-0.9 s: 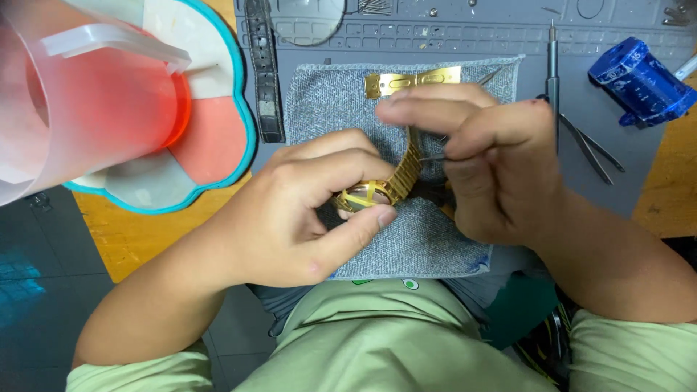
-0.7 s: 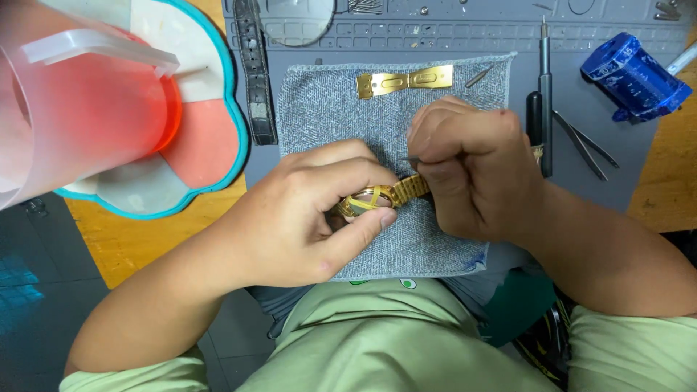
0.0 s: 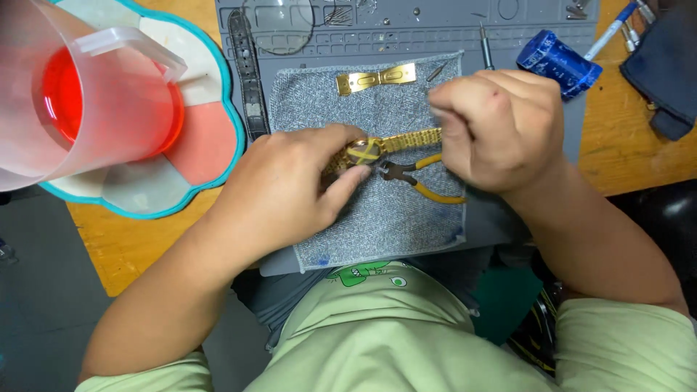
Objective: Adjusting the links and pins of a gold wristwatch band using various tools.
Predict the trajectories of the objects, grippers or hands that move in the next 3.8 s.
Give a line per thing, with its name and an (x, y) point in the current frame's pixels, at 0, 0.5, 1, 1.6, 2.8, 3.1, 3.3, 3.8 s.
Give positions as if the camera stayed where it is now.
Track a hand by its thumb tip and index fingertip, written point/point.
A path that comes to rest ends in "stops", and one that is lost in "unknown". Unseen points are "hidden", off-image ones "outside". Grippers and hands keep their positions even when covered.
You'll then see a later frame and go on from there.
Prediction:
gold wristwatch: (365, 150) (388, 143) (391, 141) stops
gold folding watch clasp: (376, 78) (376, 78) (376, 78) (376, 78) (386, 79) (374, 88) (363, 85) (456, 65)
left hand: (356, 170)/(358, 139) (326, 158)/(325, 137) (303, 156)/(302, 134) (333, 132)/(326, 117) outside outside outside (424, 159)/(437, 76)
right hand: (438, 96)/(444, 91) (473, 91)/(474, 83) (553, 92)/(560, 84) (440, 86)/(429, 70) (421, 77)/(419, 59) (402, 85)/(391, 74) (384, 87)/(365, 69) (483, 80)/(476, 55)

